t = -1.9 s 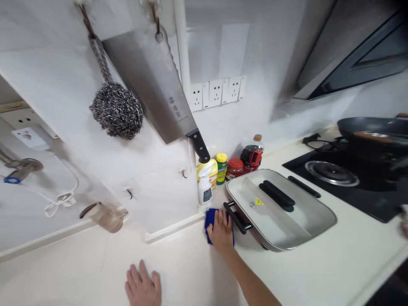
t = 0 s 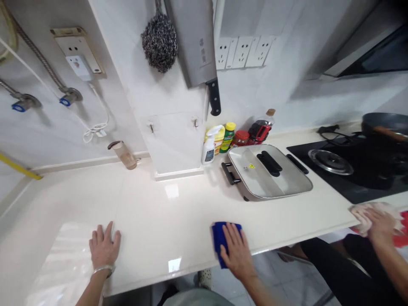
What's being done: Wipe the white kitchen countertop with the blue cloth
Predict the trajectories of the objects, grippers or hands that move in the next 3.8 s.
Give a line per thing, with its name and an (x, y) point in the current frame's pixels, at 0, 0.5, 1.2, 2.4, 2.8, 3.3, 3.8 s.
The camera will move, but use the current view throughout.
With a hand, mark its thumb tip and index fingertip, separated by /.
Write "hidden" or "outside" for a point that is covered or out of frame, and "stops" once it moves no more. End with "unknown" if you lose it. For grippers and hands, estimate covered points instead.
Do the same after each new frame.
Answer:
blue cloth: (227, 242) (242, 242) (140, 263) (211, 258) (260, 250) (182, 271) (105, 296)
left hand: (117, 232)/(110, 224) (117, 233)/(111, 225) (116, 237)/(112, 227) (94, 289)/(84, 278) (95, 291)/(84, 281) (96, 293)/(85, 284) outside/(70, 297)
right hand: (223, 245)/(224, 226) (238, 248)/(239, 229) (129, 286)/(134, 254) (212, 276)/(208, 249) (258, 260)/(262, 238) (183, 282)/(177, 263) outside/(93, 295)

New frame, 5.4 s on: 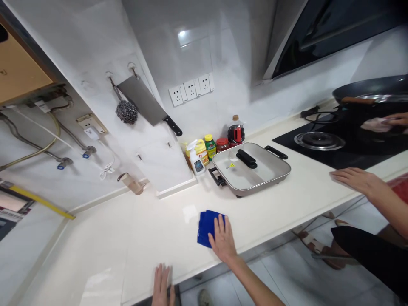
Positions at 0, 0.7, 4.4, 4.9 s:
blue cloth: (212, 229) (192, 239) (166, 221) (194, 208)
left hand: (169, 287)/(169, 268) (200, 239)/(199, 224) (171, 217)/(168, 208) (200, 204)/(196, 195)
right hand: (211, 234)/(216, 218) (240, 231)/(238, 220) unknown

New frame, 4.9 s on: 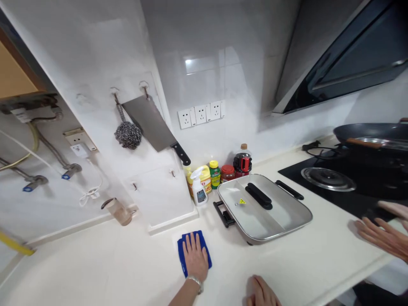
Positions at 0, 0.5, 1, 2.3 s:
blue cloth: (194, 253) (199, 233) (202, 259) hidden
left hand: (203, 249)/(198, 235) (208, 228)/(203, 217) (213, 259)/(211, 241) unknown

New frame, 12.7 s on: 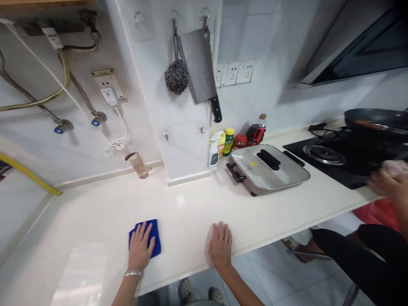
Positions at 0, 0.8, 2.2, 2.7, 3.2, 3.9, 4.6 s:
blue cloth: (145, 239) (147, 232) (193, 240) outside (117, 273) (181, 210) (195, 226)
left hand: (152, 239)/(151, 225) (156, 234)/(152, 219) (198, 242)/(200, 225) outside/(106, 290) (127, 267)/(113, 261) (188, 209)/(185, 197) (192, 230)/(196, 217)
right hand: (215, 241)/(214, 226) (237, 227)/(238, 217) (238, 230)/(241, 220) (239, 235)/(241, 222) (236, 231)/(239, 219) stops

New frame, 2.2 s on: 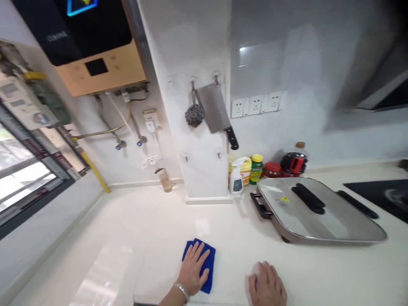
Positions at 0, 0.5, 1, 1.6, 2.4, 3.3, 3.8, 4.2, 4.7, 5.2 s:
blue cloth: (199, 265) outside (130, 269) (193, 230) (203, 251) (211, 261) (210, 264) (217, 266) (215, 262) (223, 258)
left hand: (204, 270)/(208, 252) (119, 298)/(119, 281) (137, 267)/(129, 257) (201, 231)/(200, 218) (200, 255)/(207, 242) (169, 226)/(169, 216) stops
right hand: (254, 275)/(260, 263) (254, 282)/(259, 265) (252, 276)/(257, 262) (253, 273)/(258, 261) (257, 275)/(259, 262) (217, 267)/(222, 252) (212, 252)/(214, 253) (226, 253)/(230, 248) (221, 250)/(223, 253) (229, 273)/(229, 268)

